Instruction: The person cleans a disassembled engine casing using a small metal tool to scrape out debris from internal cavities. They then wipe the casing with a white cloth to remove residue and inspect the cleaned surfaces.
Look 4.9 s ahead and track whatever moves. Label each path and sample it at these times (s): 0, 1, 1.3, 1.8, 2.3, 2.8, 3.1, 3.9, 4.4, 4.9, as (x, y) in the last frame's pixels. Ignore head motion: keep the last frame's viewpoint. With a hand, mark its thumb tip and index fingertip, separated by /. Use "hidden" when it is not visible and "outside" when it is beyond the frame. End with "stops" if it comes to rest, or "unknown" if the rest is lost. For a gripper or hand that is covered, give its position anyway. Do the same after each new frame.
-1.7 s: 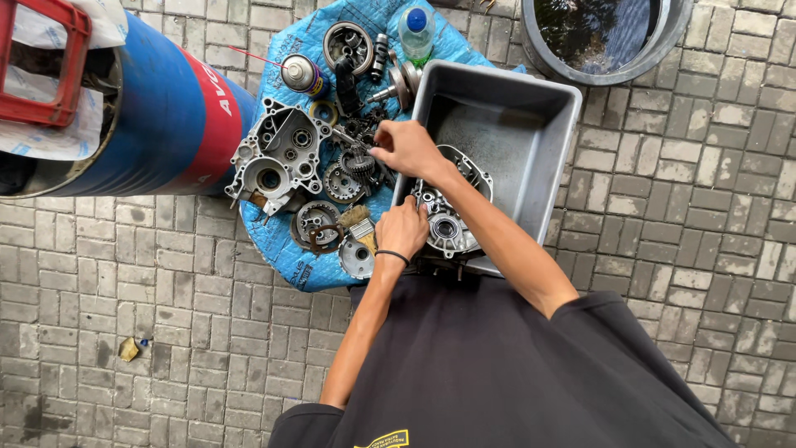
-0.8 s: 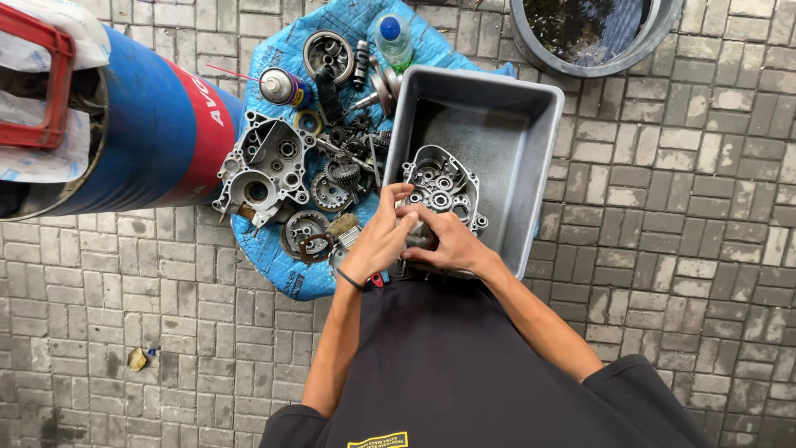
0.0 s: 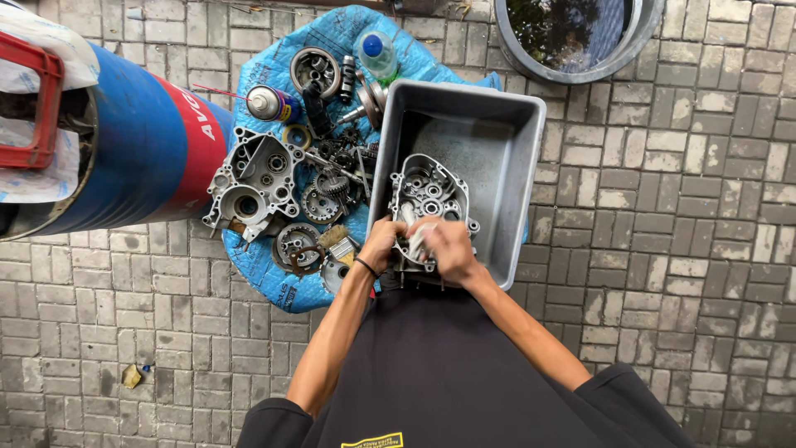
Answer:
grey metal engine casing half: (432, 214) (429, 216) (435, 215) (443, 221) (441, 223) (445, 217) (440, 216) (440, 209) (464, 207) (462, 208)
white cloth: (420, 236) (411, 213) (425, 213) (419, 225) (415, 226) (430, 209) (471, 192) (439, 197) (458, 191) (451, 196)
left hand: (409, 235)/(408, 226) (401, 256)/(395, 211) (412, 257)/(397, 203) (415, 260)/(403, 203) (412, 263)/(403, 211) (414, 254)/(403, 201) (412, 256)/(401, 201) (422, 237)/(401, 200) (443, 229)/(431, 200) (439, 234)/(432, 207)
right hand: (422, 231)/(406, 231) (401, 215)/(404, 209) (408, 217)/(409, 210) (417, 220)/(415, 215) (414, 230)/(417, 221) (418, 203)/(429, 203) (482, 186)/(480, 179) (430, 196)/(431, 188) (448, 192)/(452, 182) (449, 202)/(447, 187)

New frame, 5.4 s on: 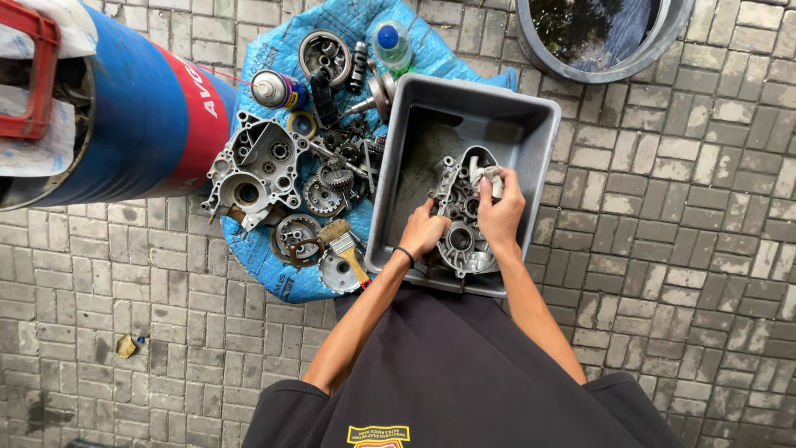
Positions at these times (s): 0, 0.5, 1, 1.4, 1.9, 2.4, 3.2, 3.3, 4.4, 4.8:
grey metal engine casing half: (469, 212) (483, 200) (476, 219) (480, 224) (447, 266) (429, 265) (464, 234) (465, 228) (463, 233) (473, 244)
white cloth: (488, 180) (522, 152) (496, 185) (544, 214) (490, 213) (458, 273) (550, 190) (557, 195) (455, 242) (458, 270)
left hand: (451, 234)/(436, 201) (466, 234)/(444, 183) (454, 258)/(449, 197) (442, 273)/(454, 204) (422, 290)/(458, 277) (414, 295)/(443, 275) (421, 274)/(405, 213) (420, 269)/(417, 212) (434, 273)/(419, 223) (436, 280)/(430, 233)
right hand: (483, 179)/(489, 177) (523, 159)/(528, 140) (474, 205)/(464, 182) (538, 217)/(528, 199) (485, 207)/(476, 213) (456, 280)/(446, 274) (556, 199)/(559, 183) (558, 206)/(568, 185) (460, 255)/(438, 247) (471, 264)/(458, 274)

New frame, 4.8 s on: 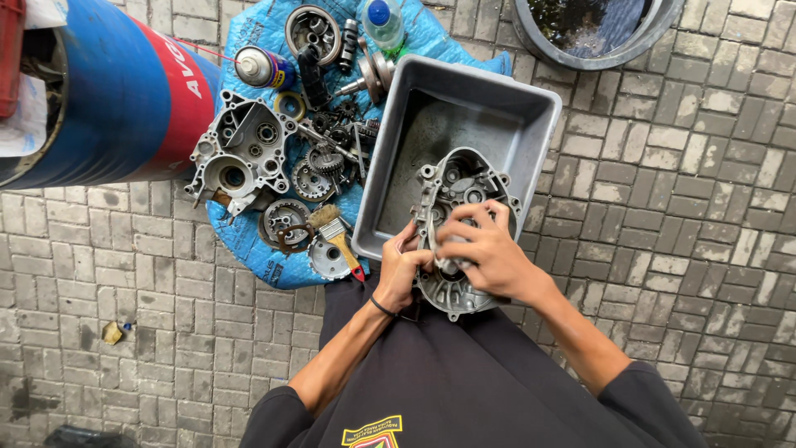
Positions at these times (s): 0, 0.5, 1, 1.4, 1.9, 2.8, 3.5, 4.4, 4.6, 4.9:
grey metal engine casing half: (464, 230) (450, 220) (439, 204) (438, 202) (442, 208) (438, 203) (430, 199) (427, 204) (426, 202) (418, 200)
white cloth: (449, 256) (443, 216) (493, 233) (469, 181) (423, 213) (432, 222) (414, 198) (415, 201) (412, 199) (449, 187)
left hand: (427, 266)/(421, 219) (419, 259)/(408, 208) (410, 250)/(398, 198) (408, 249)/(389, 195) (416, 248)/(393, 201) (414, 243)/(389, 194) (407, 241)/(380, 189) (410, 248)/(379, 204) (409, 246)/(376, 202) (396, 244)/(376, 188)
right hand: (462, 250)/(449, 260) (459, 233)/(429, 212) (486, 222)/(483, 219) (475, 176)/(474, 165) (436, 211)/(419, 201) (447, 217)/(419, 209) (418, 184)/(404, 168) (404, 191)/(396, 179) (406, 196)/(396, 170) (456, 176)/(456, 161)

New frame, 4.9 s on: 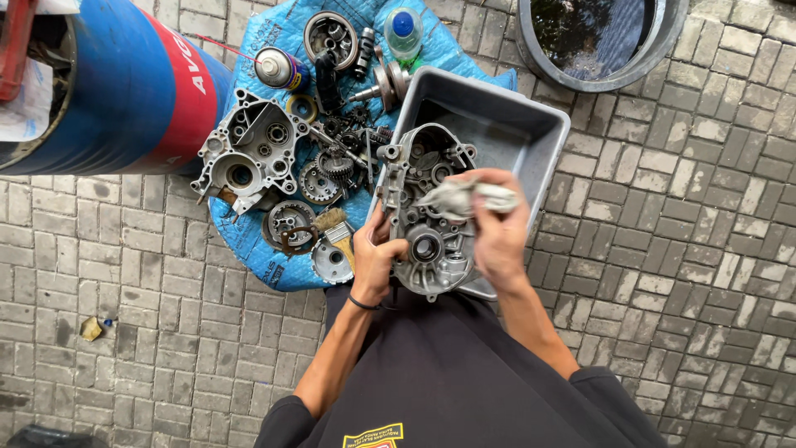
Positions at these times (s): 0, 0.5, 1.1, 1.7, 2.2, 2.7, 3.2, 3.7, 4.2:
grey metal engine casing half: (429, 209) (427, 208) (406, 225) (385, 223) (385, 221) (392, 222) (386, 224) stops
white cloth: (466, 198) (485, 208) hidden hidden hidden hidden (425, 202) (388, 204) (376, 205)
left hand: (406, 251)/(387, 195) (389, 258)/(392, 220) (367, 247)/(381, 210) (352, 220)/(353, 198) (358, 218)/(357, 199) (370, 216)/(367, 195) (367, 217)/(368, 201) (371, 215)/(371, 199) (378, 213)/(373, 192)
right hand: (474, 188)/(475, 173) (495, 184)/(461, 183) (441, 236)/(439, 216) (417, 238)/(419, 206) (464, 206)/(442, 195) (450, 193)/(441, 194) (411, 210)/(433, 201) (397, 204)/(387, 192) (384, 211)/(374, 207)

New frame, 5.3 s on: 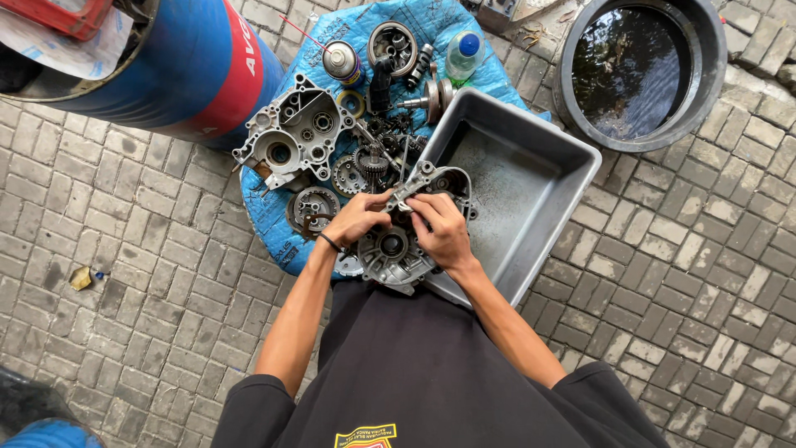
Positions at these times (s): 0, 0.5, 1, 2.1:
grey metal engine casing half: (410, 228) (427, 233) stops
white cloth: (405, 205) (424, 217) (423, 214) (443, 194)
left hand: (397, 223)/(404, 189) (407, 233)/(406, 202) stops
right hand: (413, 210)/(408, 202) (421, 214)/(423, 212) (418, 214)/(426, 214) (435, 198)/(438, 195)

